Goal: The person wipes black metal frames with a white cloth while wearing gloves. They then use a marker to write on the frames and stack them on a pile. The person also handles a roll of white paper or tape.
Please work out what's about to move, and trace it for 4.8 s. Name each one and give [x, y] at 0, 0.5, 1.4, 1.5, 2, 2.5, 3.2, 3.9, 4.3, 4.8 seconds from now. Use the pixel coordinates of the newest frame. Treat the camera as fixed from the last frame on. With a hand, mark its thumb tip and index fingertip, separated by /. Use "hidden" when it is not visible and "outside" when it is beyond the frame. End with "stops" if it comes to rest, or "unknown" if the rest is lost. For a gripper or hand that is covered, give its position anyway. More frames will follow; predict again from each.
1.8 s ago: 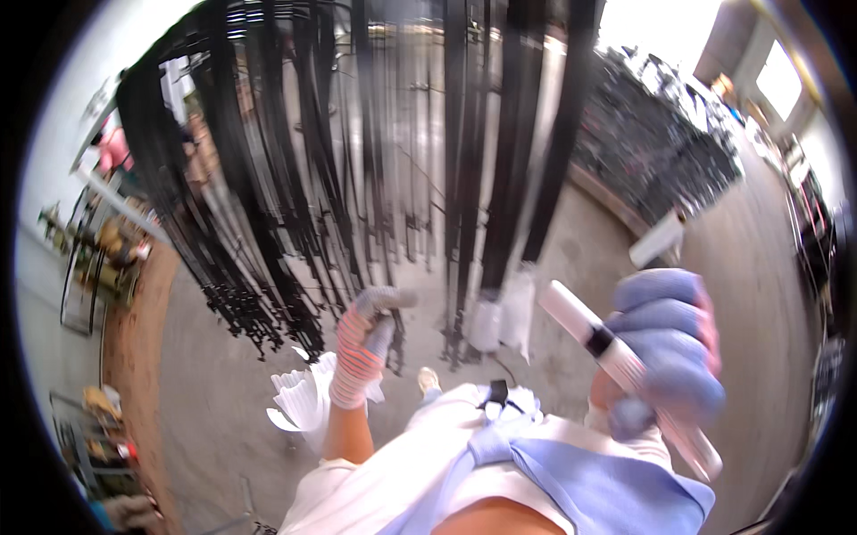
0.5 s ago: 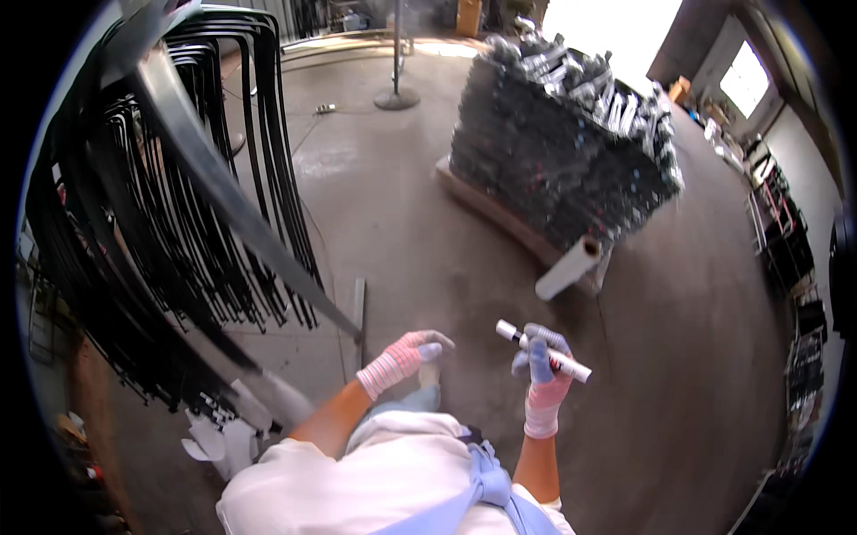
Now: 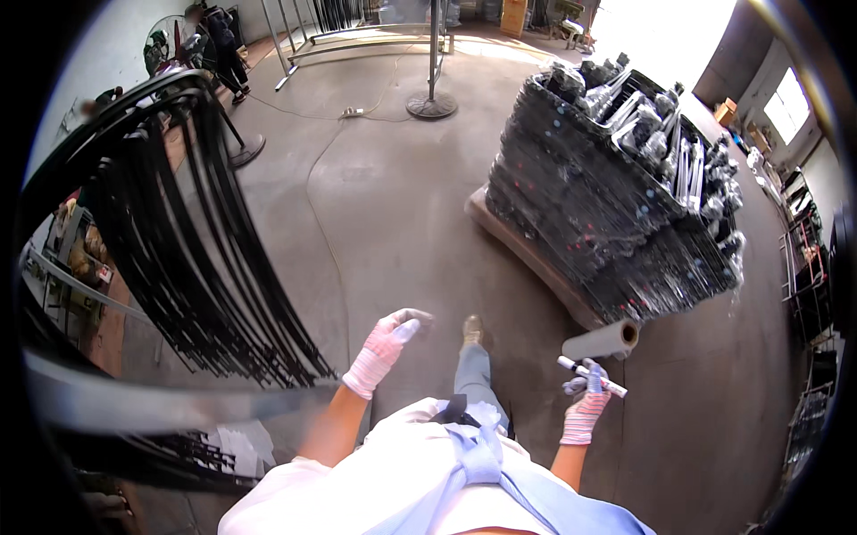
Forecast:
white marker pen: [592, 377] [472, 106] [365, 37] [360, 33] [300, 28] [293, 25] [278, 26] [240, 43] [222, 53] [208, 59]
left hand: [419, 325]/[428, 319] [368, 191]/[368, 190] [305, 78]/[303, 82] [303, 74]/[302, 78] [295, 33]/[294, 36] [289, 31]/[288, 30] [277, 30]/[276, 31] [236, 47]/[235, 47] [218, 55]/[217, 56] [202, 65]/[201, 66]
right hand: [597, 365]/[589, 362] [469, 103]/[464, 103] [366, 32]/[366, 37] [361, 29]/[360, 33] [297, 26]/[296, 28] [299, 17]/[298, 20] [282, 22]/[279, 23] [242, 41]/[243, 42] [223, 50]/[225, 52] [211, 56]/[211, 59]

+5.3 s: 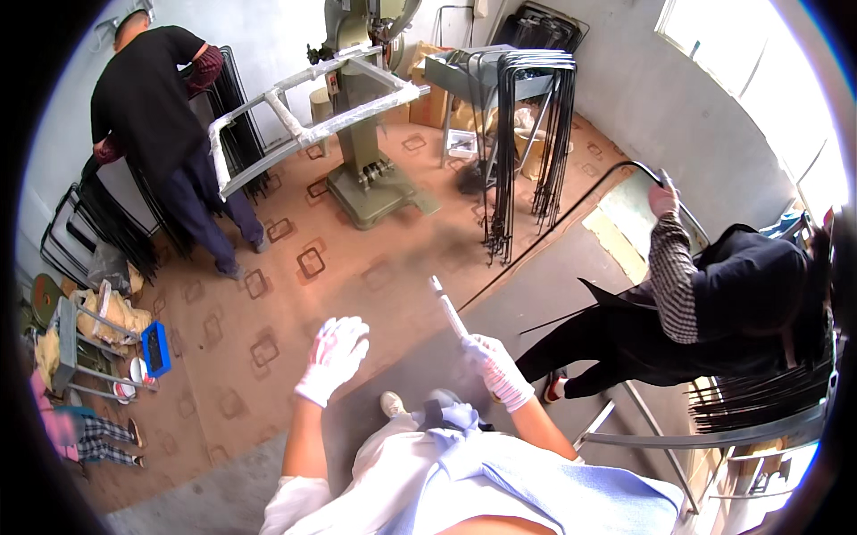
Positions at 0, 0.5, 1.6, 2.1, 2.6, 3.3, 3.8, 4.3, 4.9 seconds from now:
white marker pen: [451, 313] [452, 163] hidden hidden hidden hidden hidden hidden hidden
left hand: [366, 345]/[366, 334] [367, 213]/[370, 201] [354, 128]/[347, 126] [272, 169]/[270, 164] [194, 298]/[188, 290] [120, 346]/[117, 338] [84, 347]/[82, 335] [32, 280]/[31, 275] [73, 254]/[75, 250]
right hand: [470, 340]/[462, 350] [455, 175]/[449, 185] [410, 67]/[409, 75] [321, 124]/[316, 136] [182, 239]/[186, 253] [110, 314]/[116, 323] [37, 269]/[36, 261] [37, 255]/[31, 253] [101, 207]/[102, 211]

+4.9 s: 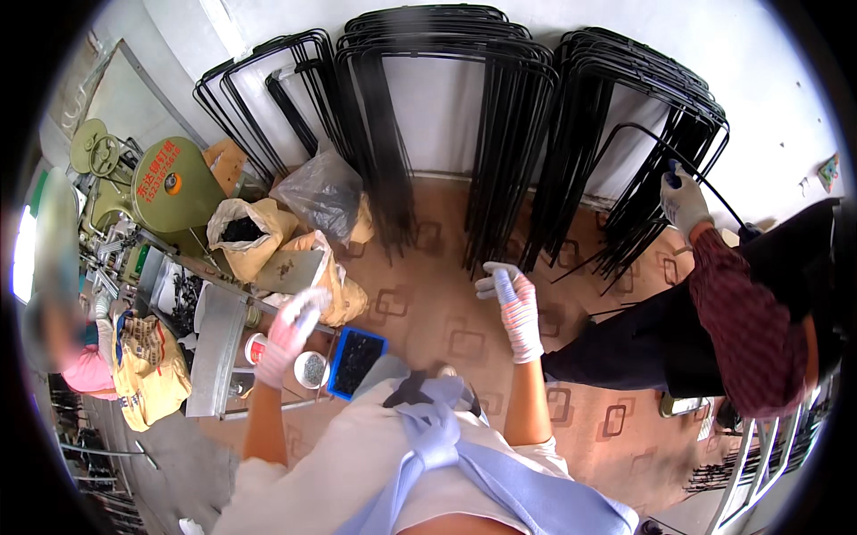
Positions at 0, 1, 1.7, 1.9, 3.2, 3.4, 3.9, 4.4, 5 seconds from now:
bunch of black U-shaped metal frames: [442, 52] [442, 52] [431, 59] [421, 59] [408, 46] [396, 28] [394, 49] [442, 72] [459, 88]
left hand: [316, 309]/[326, 294] [407, 68]/[414, 71] [401, 53]/[401, 56] [379, 61]/[387, 61] [322, 54]/[325, 43] [306, 51]/[319, 37] [313, 40]/[330, 28] [365, 47]/[373, 38] [381, 56]/[383, 50]
right hand: [501, 271]/[488, 268] [458, 58]/[449, 67] [483, 65]/[478, 66] [478, 56]/[473, 65] [555, 75]/[559, 66] [550, 44]/[558, 41] [598, 42]/[603, 42] [620, 147]/[618, 146] [601, 160]/[595, 155]

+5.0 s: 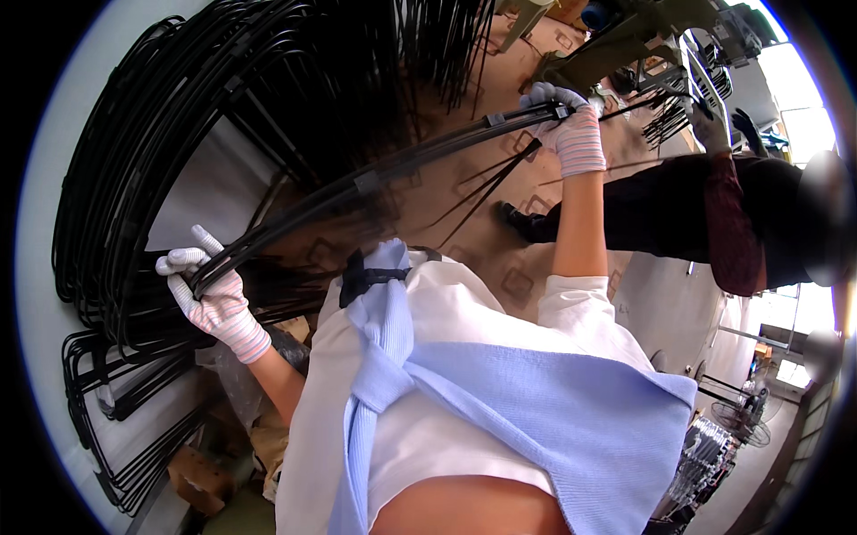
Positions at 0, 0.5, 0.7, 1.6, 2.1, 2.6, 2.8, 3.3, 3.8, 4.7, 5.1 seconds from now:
bunch of black U-shaped metal frames: [375, 174] [375, 170] [372, 192] [386, 171] [405, 175] [432, 182] [429, 178] [390, 185] [456, 181] [450, 201] [416, 200]
left hand: [170, 275]/[161, 267] [167, 275]/[153, 254] [165, 269]/[156, 273] [192, 191]/[176, 189] [197, 200]/[184, 187] [175, 212]/[176, 178] [184, 212]/[192, 176] [203, 207]/[199, 214] [190, 208]/[181, 223] [189, 202]/[175, 206] [239, 220]/[238, 213]
right hand: [559, 92]/[546, 88] [580, 92]/[560, 73] [604, 107]/[600, 101] [629, 146]/[630, 139] [632, 150]/[633, 143] [632, 177]/[619, 160] [630, 179]/[617, 154] [611, 173]/[610, 150] [616, 184]/[612, 165] [615, 199]/[623, 196] [610, 227]/[622, 219]

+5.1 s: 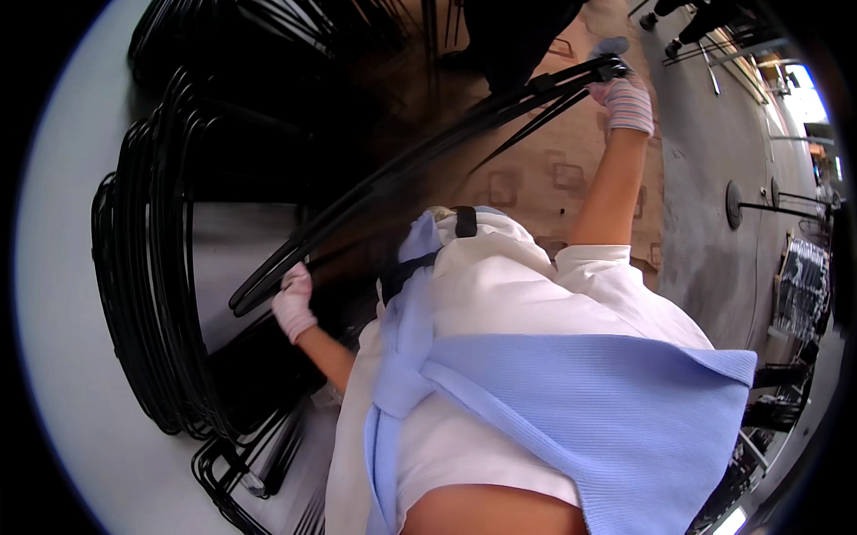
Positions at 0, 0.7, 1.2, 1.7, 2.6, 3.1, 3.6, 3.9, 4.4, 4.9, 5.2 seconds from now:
bunch of black U-shaped metal frames: [408, 160] [429, 196] [417, 184] [401, 173] [314, 264] [257, 296] [316, 404] [206, 506] [242, 426] [236, 284] [224, 277]
left hand: [277, 269]/[273, 264] [323, 256]/[319, 248] [341, 264]/[335, 258] [255, 293]/[254, 277] [281, 444]/[260, 435] [281, 467]/[254, 464] outside outside outside [249, 430]/[231, 420] [240, 419]/[232, 410]
right hand: [618, 83]/[626, 69] [627, 83]/[632, 78] [619, 48]/[613, 39] [557, 56]/[555, 47] outside outside unknown

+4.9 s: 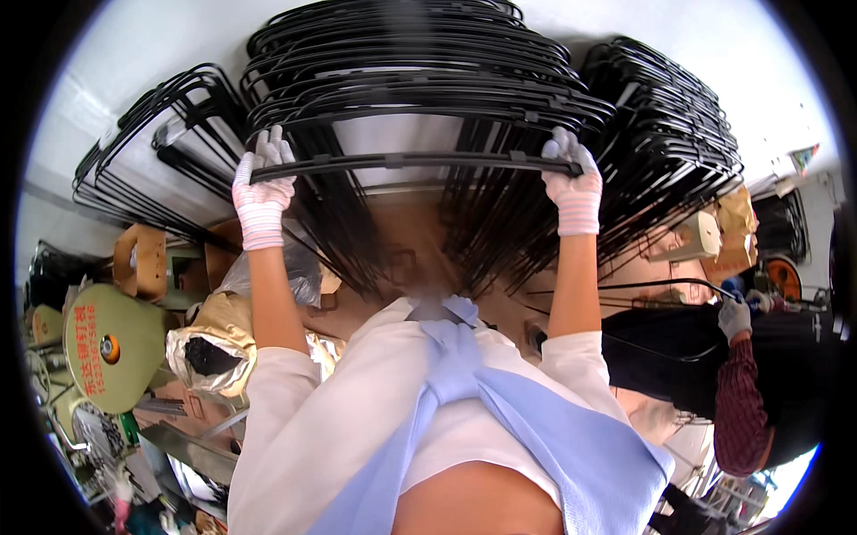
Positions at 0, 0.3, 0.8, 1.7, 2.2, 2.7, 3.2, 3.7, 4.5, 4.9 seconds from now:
bunch of black U-shaped metal frames: [415, 159] [416, 143] [414, 144] [407, 265] [472, 474] [549, 447] [522, 453] [544, 464] [520, 393] [449, 224]
left hand: [248, 156]/[259, 135] [254, 142]/[265, 134] [250, 142]/[263, 131] [202, 264]/[201, 246] [161, 382]/[146, 370] [304, 304]/[352, 283] [332, 340]/[358, 316] [304, 315]/[299, 301] [280, 337]/[266, 306] [235, 222]/[229, 231]
right hand: [580, 146]/[570, 136] [577, 138]/[565, 129] [575, 135]/[573, 132] [622, 265]/[608, 253] [682, 426]/[684, 407] [677, 471]/[689, 446] [657, 492]/[663, 460] [642, 484]/[653, 463] [662, 380]/[669, 378] [614, 217]/[617, 208]

